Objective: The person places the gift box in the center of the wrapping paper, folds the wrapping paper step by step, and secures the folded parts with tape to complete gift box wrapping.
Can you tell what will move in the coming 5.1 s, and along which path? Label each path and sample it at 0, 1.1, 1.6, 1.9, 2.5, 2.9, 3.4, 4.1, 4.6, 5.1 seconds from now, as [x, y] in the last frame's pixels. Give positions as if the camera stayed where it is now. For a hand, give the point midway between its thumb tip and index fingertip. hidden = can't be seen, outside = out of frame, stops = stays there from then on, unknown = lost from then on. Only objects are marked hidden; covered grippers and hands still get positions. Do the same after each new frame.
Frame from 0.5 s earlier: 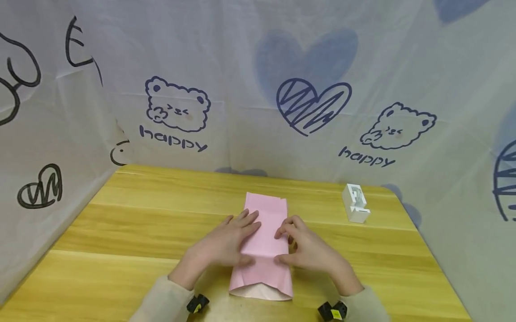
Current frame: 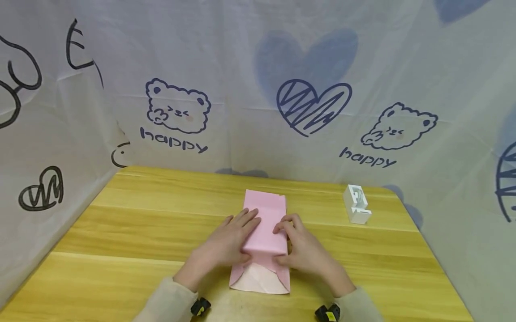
left hand: [255, 233] [254, 232] [253, 232] [253, 232] [257, 231] [256, 230] [237, 242] [236, 251] [234, 255] [235, 258]

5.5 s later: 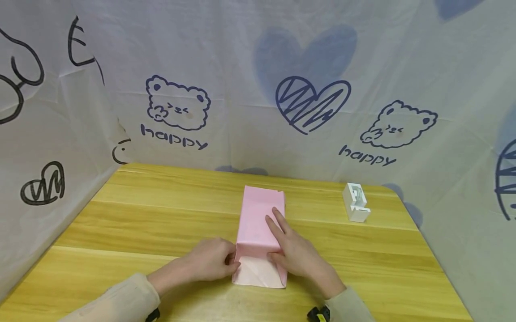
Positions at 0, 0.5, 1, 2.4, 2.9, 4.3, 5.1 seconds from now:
left hand: [234, 260] [233, 267] [232, 272] [262, 228] [263, 228] unknown
right hand: [266, 231] [265, 231] [265, 231] [267, 230] [274, 226] [286, 255] [285, 261]

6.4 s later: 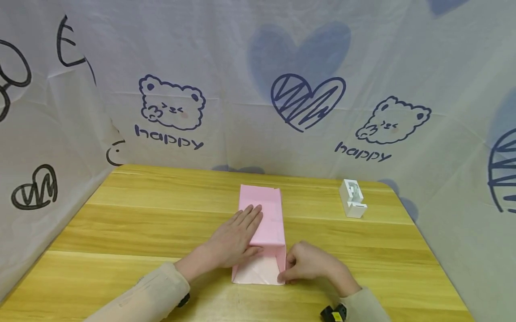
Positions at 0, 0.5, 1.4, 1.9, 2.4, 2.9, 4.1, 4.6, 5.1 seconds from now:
right hand: [283, 273] [285, 277] [285, 260] [282, 235] [273, 238] [267, 232] stops

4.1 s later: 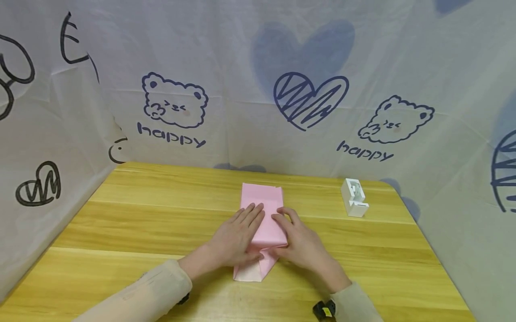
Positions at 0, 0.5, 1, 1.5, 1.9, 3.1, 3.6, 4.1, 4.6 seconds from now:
right hand: [269, 228] [270, 229] [271, 229] [272, 230] [269, 229] [272, 228] [276, 258] [262, 281] [260, 285]

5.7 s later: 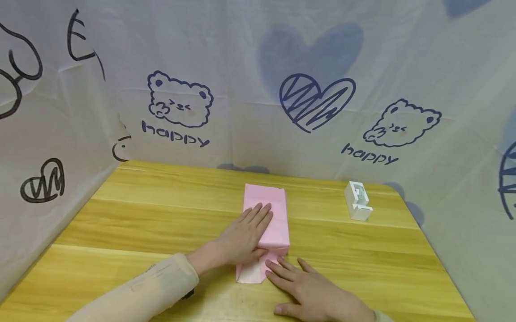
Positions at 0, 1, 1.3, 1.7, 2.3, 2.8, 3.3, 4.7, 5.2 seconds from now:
right hand: [268, 283] [272, 278] [264, 284] [260, 291] [279, 248] [273, 228] [272, 227] unknown

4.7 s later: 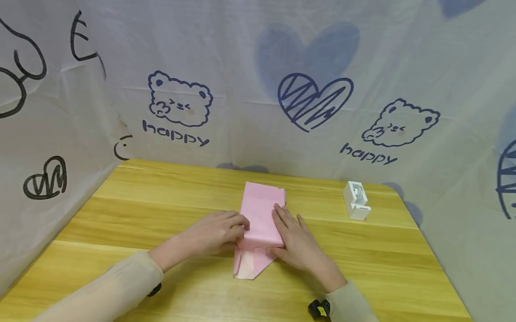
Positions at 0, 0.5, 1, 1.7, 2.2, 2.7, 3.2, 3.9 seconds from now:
left hand: [239, 239] [252, 231] [259, 225] [257, 225] [255, 224] [251, 230] [244, 261] [248, 274]

